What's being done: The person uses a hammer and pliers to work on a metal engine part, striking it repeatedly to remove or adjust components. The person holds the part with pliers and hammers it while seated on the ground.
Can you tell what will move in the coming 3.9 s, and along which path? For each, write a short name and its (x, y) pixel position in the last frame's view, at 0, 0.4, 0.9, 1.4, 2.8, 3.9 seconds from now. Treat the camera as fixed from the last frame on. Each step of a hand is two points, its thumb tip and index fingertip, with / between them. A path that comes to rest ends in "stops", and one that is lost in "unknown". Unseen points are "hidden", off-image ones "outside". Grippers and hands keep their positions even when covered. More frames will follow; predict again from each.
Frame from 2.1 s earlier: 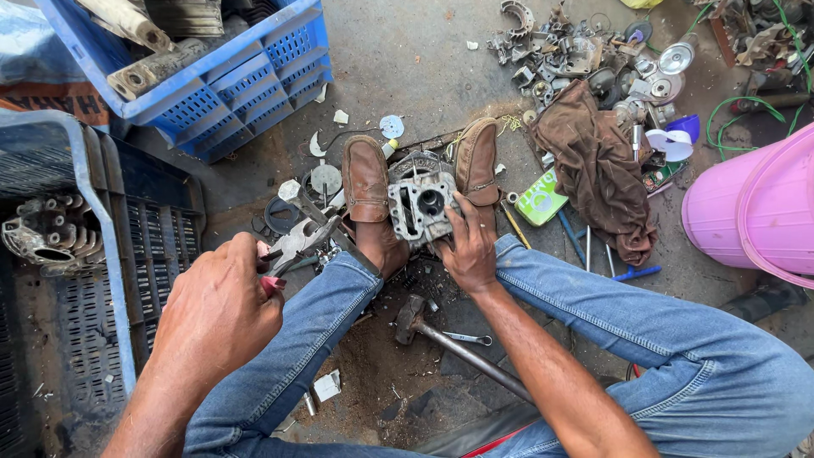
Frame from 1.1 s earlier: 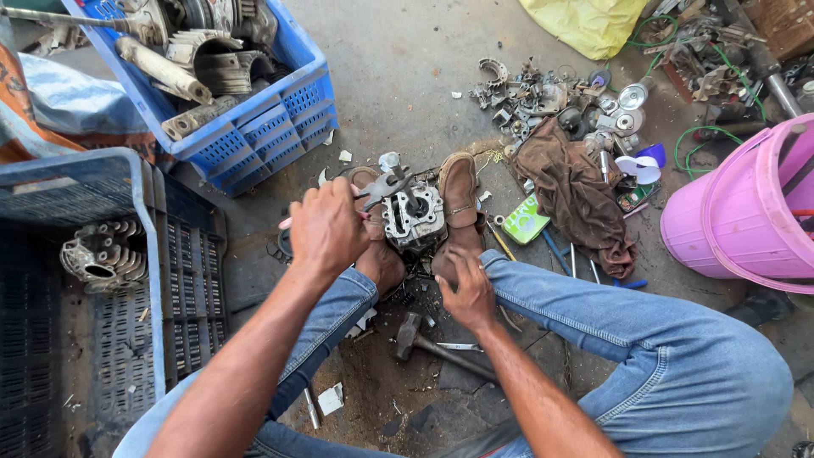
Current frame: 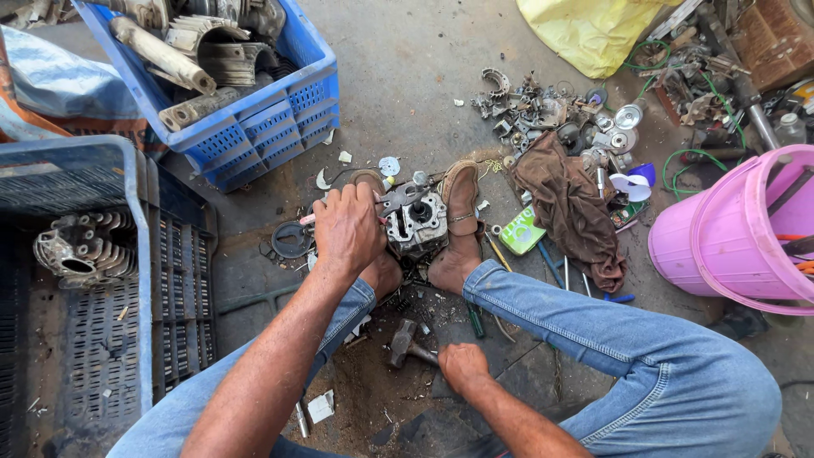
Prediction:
pliers with pink handles: (392, 201) (391, 198) (388, 202) (393, 196) (397, 196) (400, 215)
heavy metal-handled hammer: (425, 354) (423, 353) (421, 353) (470, 372) (479, 181) (544, 206)
left hand: (375, 214)/(365, 204) (377, 215)/(367, 199) (377, 207)/(374, 196) (387, 205)/(377, 190) (392, 203)/(384, 191) (384, 231)/(377, 218)
right hand: (447, 361)/(447, 358) (443, 360)/(440, 347) (429, 366)/(440, 355) (497, 409)/(477, 364) (513, 202)/(527, 215) (553, 250)/(535, 264)

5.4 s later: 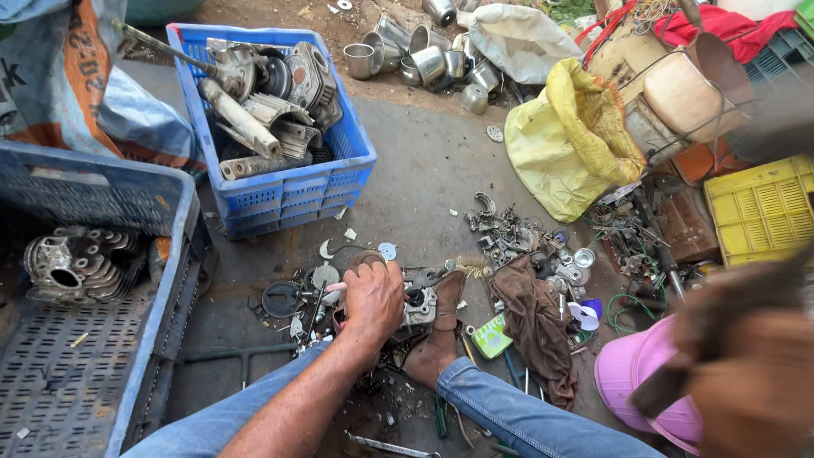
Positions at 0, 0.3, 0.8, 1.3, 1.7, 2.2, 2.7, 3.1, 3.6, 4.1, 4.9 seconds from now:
pliers with pink handles: (404, 285) (407, 278) (400, 258) (255, 265) (253, 285) (253, 285) (262, 277) (266, 284) (346, 285) (387, 305) (395, 302)
heavy metal-handled hammer: (719, 318) (498, 282) (412, 411) (372, 456) (383, 456) (390, 456) stops
long steel bolt: hidden hidden (423, 254) (287, 263) (280, 286) (278, 297) (283, 297) (291, 285) (279, 284) stops
thin dark metal punch: hidden hidden hidden hidden hidden hidden hidden (337, 294) (409, 292) (436, 288) (435, 296)
left hand: (394, 292)/(386, 278) (400, 295)/(391, 280) (375, 278)/(367, 261) (249, 288)/(227, 282) (248, 302)/(222, 297) (243, 306)/(227, 289) (241, 308)/(236, 303) (250, 305)/(244, 297) (326, 290)/(327, 262) (364, 304)/(364, 282) (368, 304)/(370, 276)
right hand: (757, 306)/(725, 294) (511, 313)/(517, 311) (409, 450)/outside outside outside (320, 304)/(326, 292) (323, 294)/(318, 288) (341, 299)/(343, 293) (435, 274)/(438, 272) (438, 285)/(443, 276) (434, 296)/(438, 284)

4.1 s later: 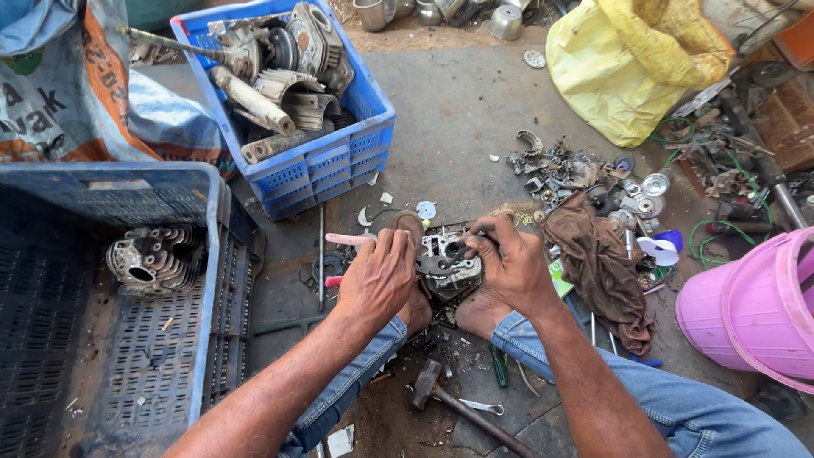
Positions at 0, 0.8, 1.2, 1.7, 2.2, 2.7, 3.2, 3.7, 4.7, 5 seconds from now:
pliers with pink handles: (424, 265) (430, 261) (433, 265) (440, 273) (430, 253) (430, 248) (431, 250) stops
heavy metal-handled hammer: (455, 405) (455, 405) (455, 405) (455, 405) (455, 405) (450, 404) (449, 407) (451, 406) (505, 394) (504, 404)
thin dark metal punch: (468, 242) (468, 250) (467, 252) (469, 268) (459, 247) stops
left hand: (400, 266)/(397, 244) (403, 265)/(401, 237) (402, 266)/(398, 249) (416, 275)/(414, 253) (413, 265)/(389, 255) (424, 263)/(400, 252) (413, 273)/(404, 251) (417, 269)/(402, 252) (423, 257)/(407, 246) (413, 255)/(407, 243)
right hand: (470, 238)/(475, 228) (467, 250)/(470, 237) (463, 252)/(468, 239) (452, 285)/(455, 263) (461, 268)/(475, 233) (478, 436)/(495, 413) (481, 425)/(484, 424) (463, 434)/(466, 428) outside/(528, 453) outside/(524, 452)

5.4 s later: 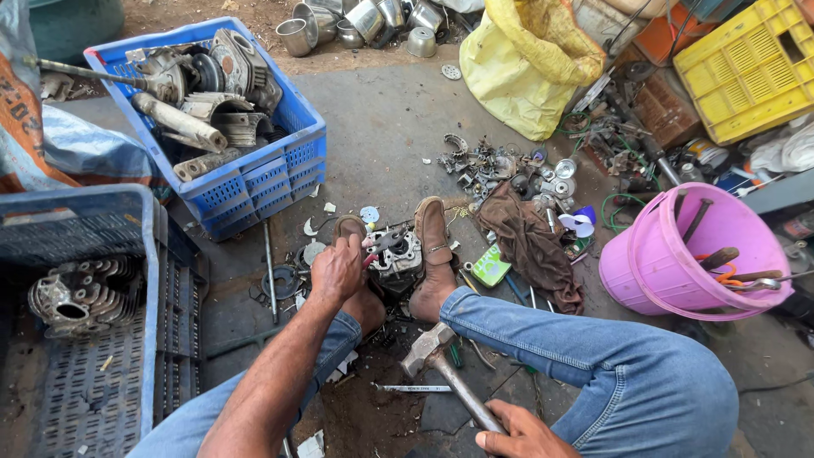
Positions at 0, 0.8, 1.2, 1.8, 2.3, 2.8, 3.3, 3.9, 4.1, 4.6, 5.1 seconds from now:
pliers with pink handles: (379, 244) (374, 253) (361, 248) (362, 248) (372, 254) (378, 252) stops
heavy metal-handled hammer: (454, 380) (450, 347) (446, 315) (438, 267) (467, 282) (442, 255) (438, 236) (443, 211) (426, 209) (448, 203) (470, 199)
left hand: (363, 259)/(351, 248) (353, 280)/(346, 255) (356, 262)/(349, 256) (363, 255)/(353, 248) (349, 272)/(345, 258) (361, 264)/(350, 253) (364, 262)/(351, 254) (357, 256)/(353, 247) (366, 261)/(353, 253) stops
right hand: (480, 439)/(483, 430) (472, 409)/(470, 399) unknown

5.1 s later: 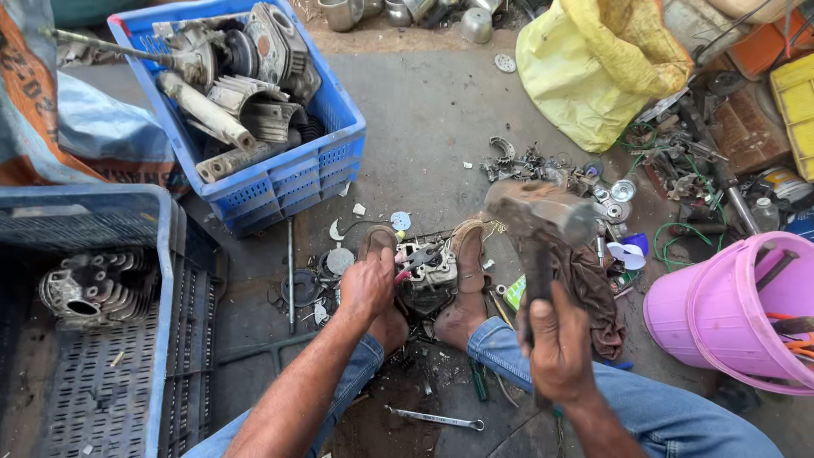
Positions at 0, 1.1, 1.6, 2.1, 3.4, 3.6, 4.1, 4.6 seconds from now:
pliers with pink handles: (411, 262) (410, 252) (400, 245) (407, 262) stops
heavy metal-handled hammer: (538, 252) (440, 335) (411, 412) (414, 418) (414, 418) (411, 411) (411, 412) (402, 419)
thin dark metal punch: (431, 254) (430, 242) (422, 227) (430, 252) stops
left hand: (401, 278)/(382, 266) (398, 267)/(378, 253) (385, 268)/(370, 250) (399, 274)/(376, 260) (392, 276)/(381, 261) (401, 271)/(380, 259) (410, 269)/(382, 257) (400, 265)/(385, 257)
right hand: (538, 314)/(524, 322) (455, 362)/(460, 379) (428, 404)/(442, 369) (410, 344)/(430, 294) (425, 404)/(452, 374) (447, 421)/(453, 402) (443, 421)/(447, 413) outside/(437, 441)

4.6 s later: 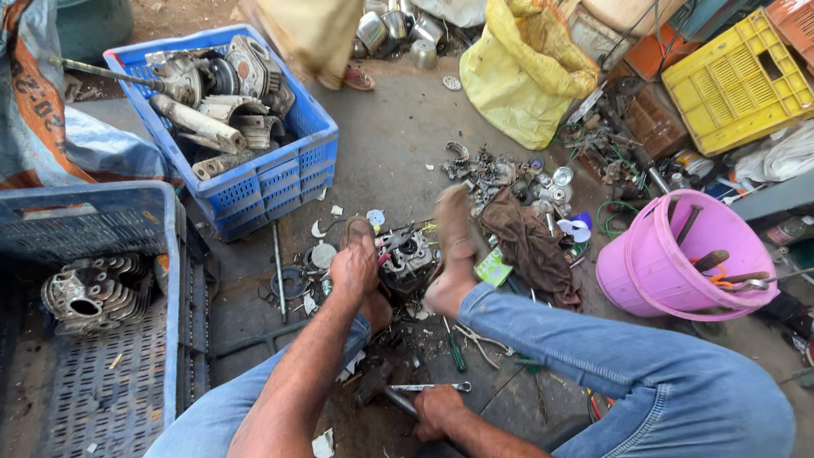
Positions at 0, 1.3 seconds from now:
heavy metal-handled hammer: (394, 397) (459, 225)
right hand: (422, 434)/(429, 417) (470, 267)/(479, 272)

